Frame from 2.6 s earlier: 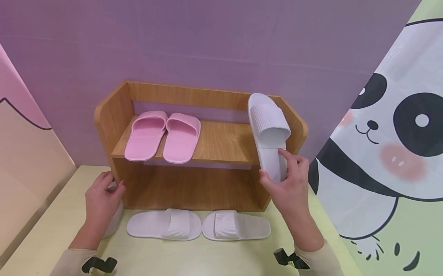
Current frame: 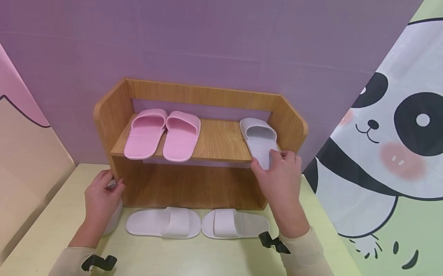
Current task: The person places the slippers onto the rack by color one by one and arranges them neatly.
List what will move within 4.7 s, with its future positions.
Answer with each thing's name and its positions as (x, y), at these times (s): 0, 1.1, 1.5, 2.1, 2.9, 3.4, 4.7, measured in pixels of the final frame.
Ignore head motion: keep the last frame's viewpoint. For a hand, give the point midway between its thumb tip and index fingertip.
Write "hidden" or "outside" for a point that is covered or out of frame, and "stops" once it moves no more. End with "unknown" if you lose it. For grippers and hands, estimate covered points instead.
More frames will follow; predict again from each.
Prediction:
left hand: (135, 174) (135, 174) (136, 174) (136, 174) (135, 173) (135, 173) (121, 202)
right hand: (269, 155) (300, 163) (299, 168) (287, 174) (283, 176) stops

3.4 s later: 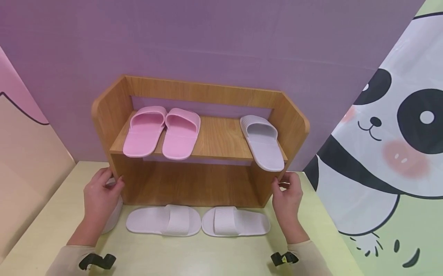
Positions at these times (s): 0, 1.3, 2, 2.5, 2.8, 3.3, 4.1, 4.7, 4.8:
light gray slipper: (113, 207) (113, 207) (112, 200) (111, 196) (108, 191) (102, 179) (94, 161) (89, 143) (88, 140)
left hand: (135, 171) (121, 200) (125, 205) (122, 200) (119, 195) (112, 188) (106, 176) (102, 164) (101, 161)

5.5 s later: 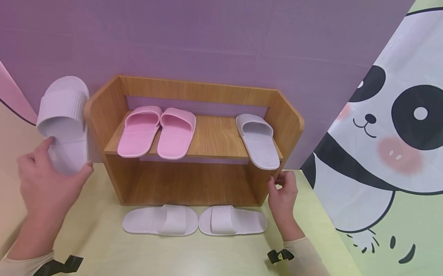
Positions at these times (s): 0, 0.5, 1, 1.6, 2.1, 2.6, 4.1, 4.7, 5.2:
light gray slipper: (65, 126) (47, 113) (62, 108) (106, 111) (139, 115) (169, 118) (217, 129) (221, 132) (222, 136)
left hand: (84, 152) (72, 144) (86, 143) (121, 144) (150, 144) (175, 142) (223, 144) (228, 146) (230, 151)

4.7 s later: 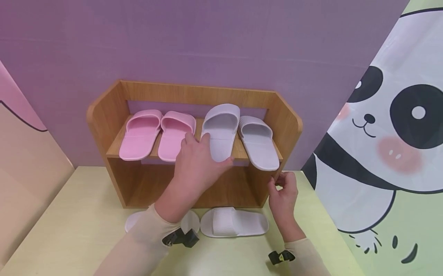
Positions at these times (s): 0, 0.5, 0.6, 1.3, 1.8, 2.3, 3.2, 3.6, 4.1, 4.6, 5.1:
light gray slipper: (221, 133) (222, 137) (221, 138) (226, 142) stops
left hand: (228, 147) (230, 152) (229, 152) (235, 158) (236, 161) (236, 159) (226, 169) (214, 185) (195, 207) (176, 217) (168, 219)

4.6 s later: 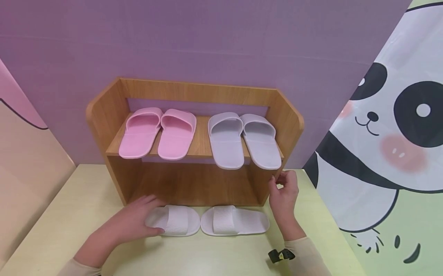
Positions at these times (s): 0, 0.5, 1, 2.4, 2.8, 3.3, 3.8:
white slipper: (163, 221) (163, 221) (163, 221) (165, 224) (164, 222) (162, 218) (166, 206)
left hand: (176, 215) (168, 217) (163, 220) (159, 228) (160, 224) (160, 218) (161, 210)

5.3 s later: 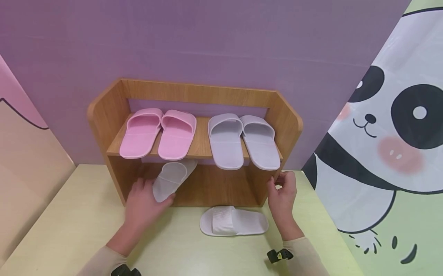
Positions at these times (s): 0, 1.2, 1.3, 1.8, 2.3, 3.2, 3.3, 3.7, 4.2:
white slipper: (173, 179) (179, 180) (179, 181) (181, 184) stops
left hand: (175, 188) (184, 186) (185, 186) (187, 193) (188, 195) (190, 196) (189, 196) (178, 194) (147, 198)

